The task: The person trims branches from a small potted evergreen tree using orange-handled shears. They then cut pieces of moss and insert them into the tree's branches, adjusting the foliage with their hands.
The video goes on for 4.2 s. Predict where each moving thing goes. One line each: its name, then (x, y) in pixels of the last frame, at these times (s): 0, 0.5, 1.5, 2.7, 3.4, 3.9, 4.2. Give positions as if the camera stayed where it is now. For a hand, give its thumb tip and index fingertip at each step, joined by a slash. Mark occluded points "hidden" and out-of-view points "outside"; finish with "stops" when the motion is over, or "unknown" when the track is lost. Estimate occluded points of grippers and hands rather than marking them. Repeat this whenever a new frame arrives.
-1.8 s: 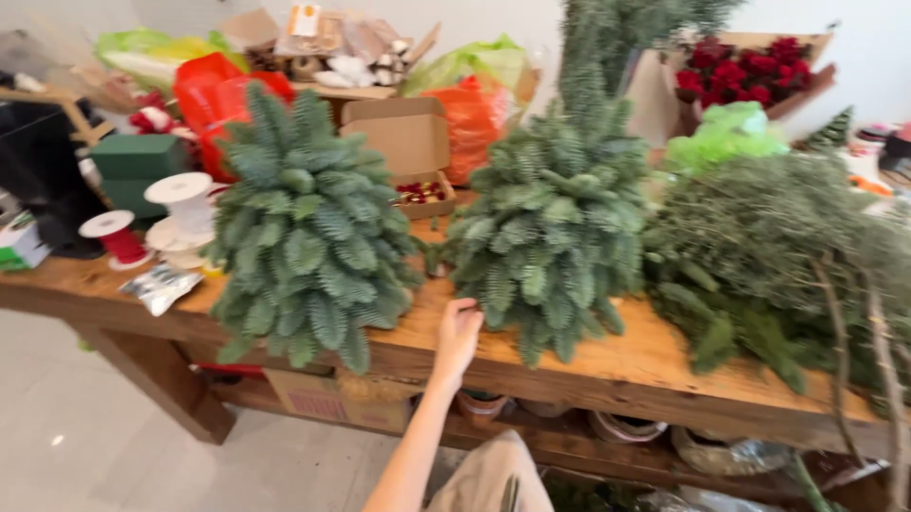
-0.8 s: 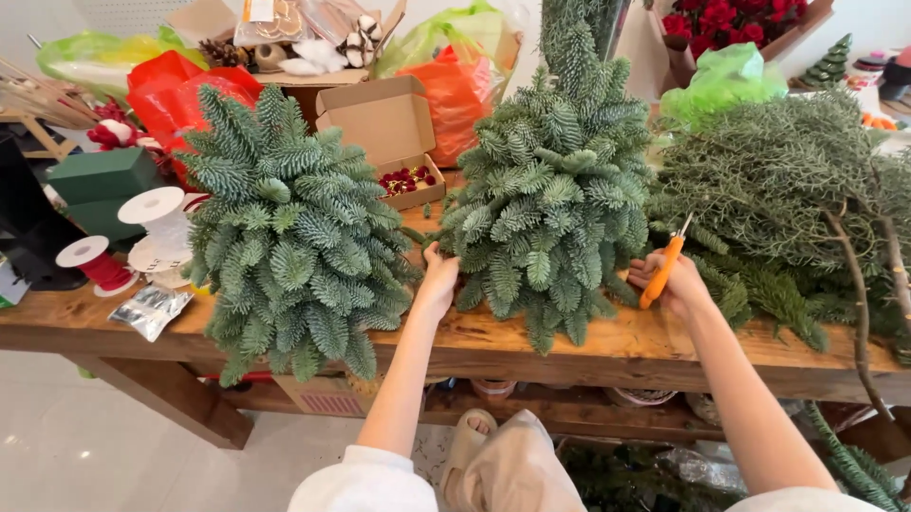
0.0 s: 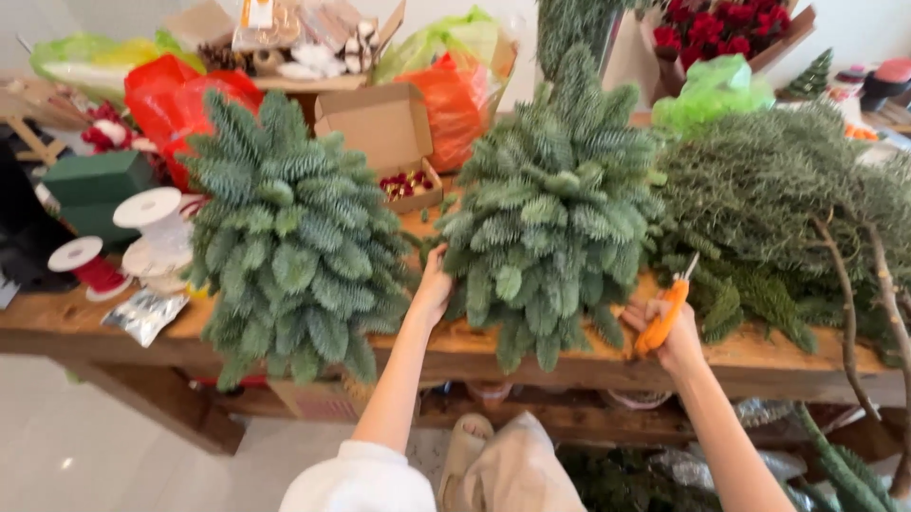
orange-handled shears: (668, 310) (697, 335) (694, 326) outside outside outside (907, 346)
large grey-green mossy branch: (790, 182) (790, 182) (790, 182) (885, 124) (812, 131) (788, 184) (785, 183)
left hand: (457, 273)/(446, 249) (413, 345)/(406, 327) (380, 332)/(353, 329) (615, 401)/(624, 406) (906, 183)/(836, 198) (826, 233)/(798, 242) (823, 232)/(799, 239)
right hand: (647, 315)/(654, 296) (661, 338)/(680, 314) (671, 315)/(675, 305) outside outside (896, 346)/(893, 359) (899, 291)/(845, 338)

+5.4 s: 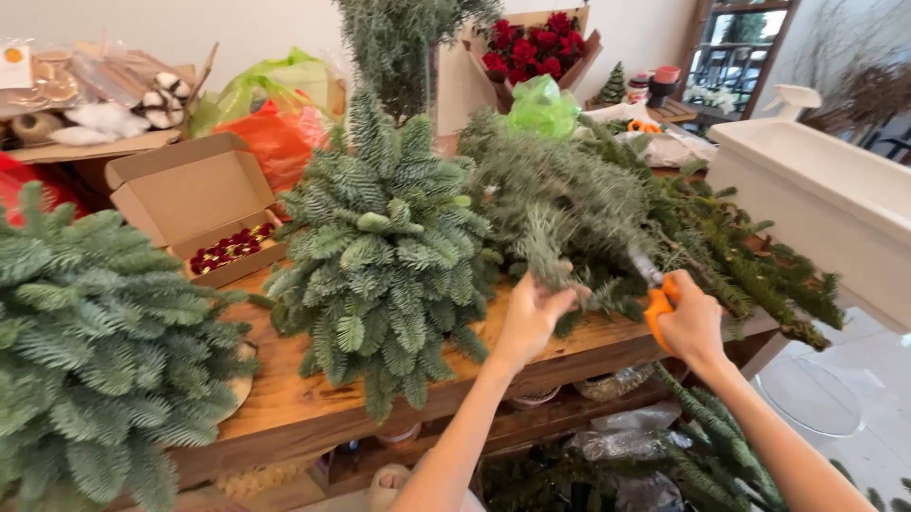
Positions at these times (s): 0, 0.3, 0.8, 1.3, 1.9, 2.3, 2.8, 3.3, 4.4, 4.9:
orange-handled shears: (659, 296) (701, 243) (710, 266) (618, 469) (565, 303) (535, 312) (537, 326) stops
large grey-green mossy branch: (569, 192) (590, 127) (601, 179) (603, 188) stops
small grey-green mossy sprig: (548, 256) (504, 309) (491, 346) (510, 423) (386, 430) (387, 419) (418, 434) (513, 460) (490, 392) (479, 375)
left hand: (575, 293)/(568, 263) (548, 333)/(556, 321) (525, 365)/(502, 391) (546, 447)/(538, 437) (440, 429)/(432, 430) (440, 424)/(425, 407) (466, 431)/(446, 413) (527, 450)/(522, 449) (417, 347)/(424, 351) (459, 457)/(468, 439)
right hand: (652, 296)/(661, 291) (700, 241)/(720, 255) (691, 259)/(724, 262) (581, 452)/(602, 458) (546, 323)/(557, 295) (531, 321)/(540, 298) (486, 395)/(484, 400) (558, 399)/(541, 402) (452, 355)/(447, 357) (442, 340)/(466, 353)

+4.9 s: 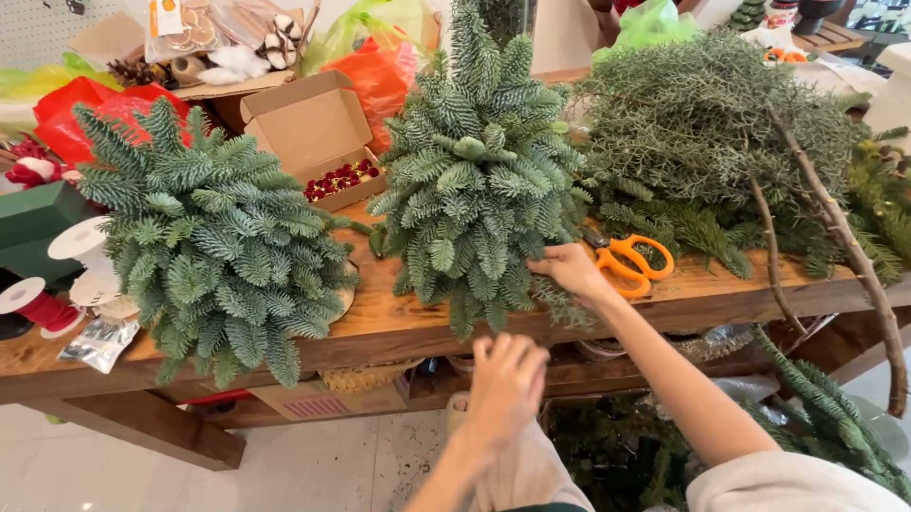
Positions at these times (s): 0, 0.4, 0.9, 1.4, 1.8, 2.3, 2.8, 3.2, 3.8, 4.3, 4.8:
small grey-green mossy sprig: (562, 302) (594, 310) (606, 312) (574, 303) (553, 291) (571, 283) (541, 308) (611, 345) (616, 352) (595, 340) (612, 350)
left hand: (540, 367)/(549, 353) (529, 377)/(531, 375) (551, 267)/(544, 238) (512, 233)/(518, 210) (501, 286)/(516, 282) (461, 315)/(467, 318) (463, 318)/(475, 312) (602, 323)/(595, 330) (619, 346)/(591, 327) (598, 355)/(583, 334) (581, 296)/(578, 289)
right hand: (529, 266)/(551, 279) (554, 271)/(548, 272) (568, 260)/(567, 253) (537, 248)/(539, 249) (533, 237)/(538, 246) (549, 233)/(549, 239) (551, 243)/(543, 246) (603, 291)/(600, 265) (604, 337)/(595, 342) (567, 287)/(558, 288) (575, 289)/(569, 289)

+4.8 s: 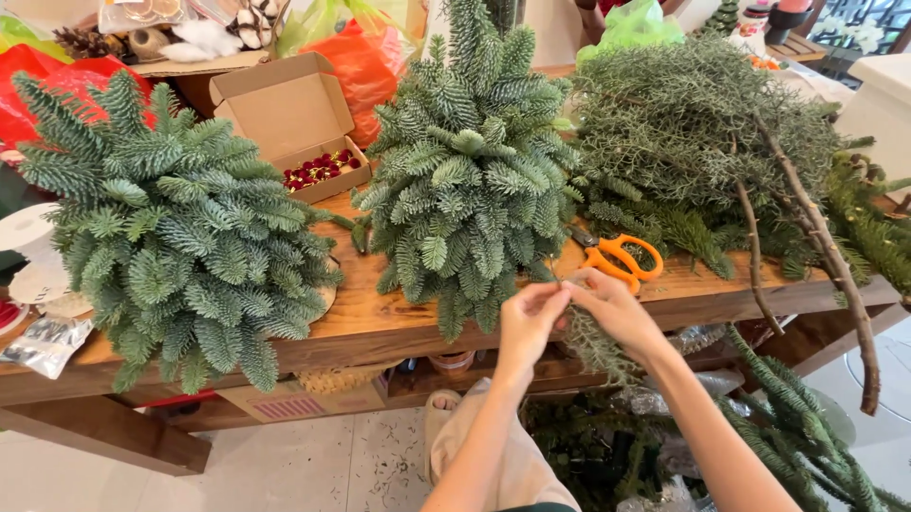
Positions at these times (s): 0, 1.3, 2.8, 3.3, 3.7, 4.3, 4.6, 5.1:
orange-handled shears: (615, 256) (693, 334) (598, 266) stops
small grey-green mossy sprig: (598, 346) (621, 376) (607, 330) (585, 306) (567, 292) (537, 281) (539, 282) (551, 275)
left hand: (569, 293)/(566, 286) (640, 320)/(638, 317) (576, 288)/(564, 275) (552, 266)/(550, 239) (567, 295)/(567, 266) (558, 342)/(566, 329) (544, 348)/(554, 338) (523, 355)/(532, 346)
right hand: (564, 286)/(557, 286) (666, 344)/(668, 317) (578, 277)/(573, 273) (544, 260)/(539, 263) (542, 247)/(538, 252) (530, 244)/(523, 244) (532, 243)/(525, 240) (541, 231)/(531, 225)

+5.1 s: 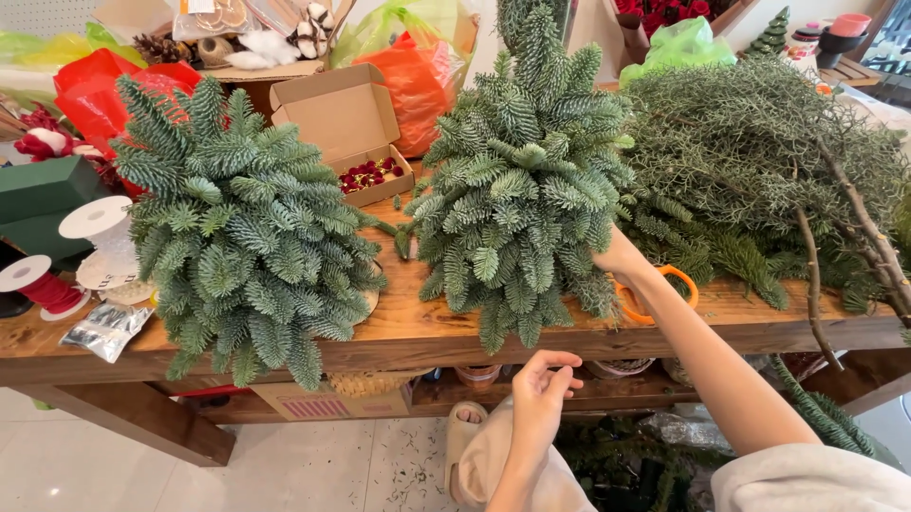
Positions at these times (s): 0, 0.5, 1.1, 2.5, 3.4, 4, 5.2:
orange-handled shears: (660, 290) (660, 290) (660, 290) outside outside outside outside
small grey-green mossy sprig: (594, 292) (610, 295) (567, 387) hidden hidden hidden hidden
left hand: (568, 370)/(578, 361) (559, 373)/(569, 364) (577, 378)/(578, 373) (696, 463)/(715, 463) outside outside outside
right hand: (584, 247)/(575, 240) (616, 258)/(625, 244) (580, 328)/(573, 334) outside outside outside outside

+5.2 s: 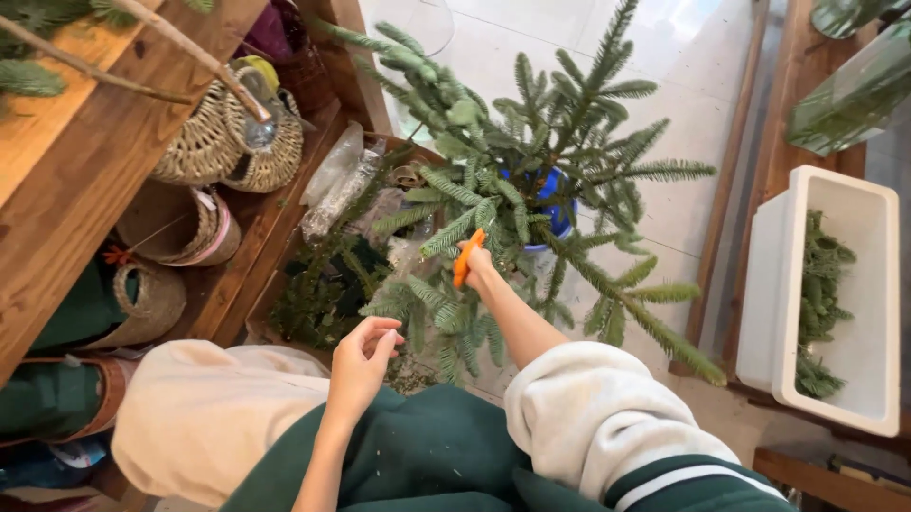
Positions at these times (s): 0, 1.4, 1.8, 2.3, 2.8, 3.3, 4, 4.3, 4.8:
orange-handled shears: (468, 256) (618, 342) (574, 345) (555, 338) (488, 286) (492, 284) (462, 293) (423, 224) (290, 274)
long fir branch: (477, 213) (444, 220) (444, 220) (441, 227) (419, 225) (414, 223) (345, 197) stops
small fir sprig: hidden hidden hidden hidden hidden hidden (418, 268) (350, 242) (195, 276)
left hand: (391, 336)/(403, 328) (372, 321)/(383, 317) (383, 321)/(392, 317) (426, 328)/(433, 331) (431, 341)/(437, 342) (453, 329)/(454, 330) (401, 304)/(403, 296) (331, 338)/(325, 315) (158, 370)/(197, 304)
right hand: (455, 244)/(464, 246) (604, 342)/(619, 336) (547, 344)/(557, 343) (545, 342)/(556, 328) (456, 290)/(485, 281) (467, 291)/(486, 286) (447, 262)/(447, 286) (393, 224)/(402, 244) (237, 265)/(275, 262)

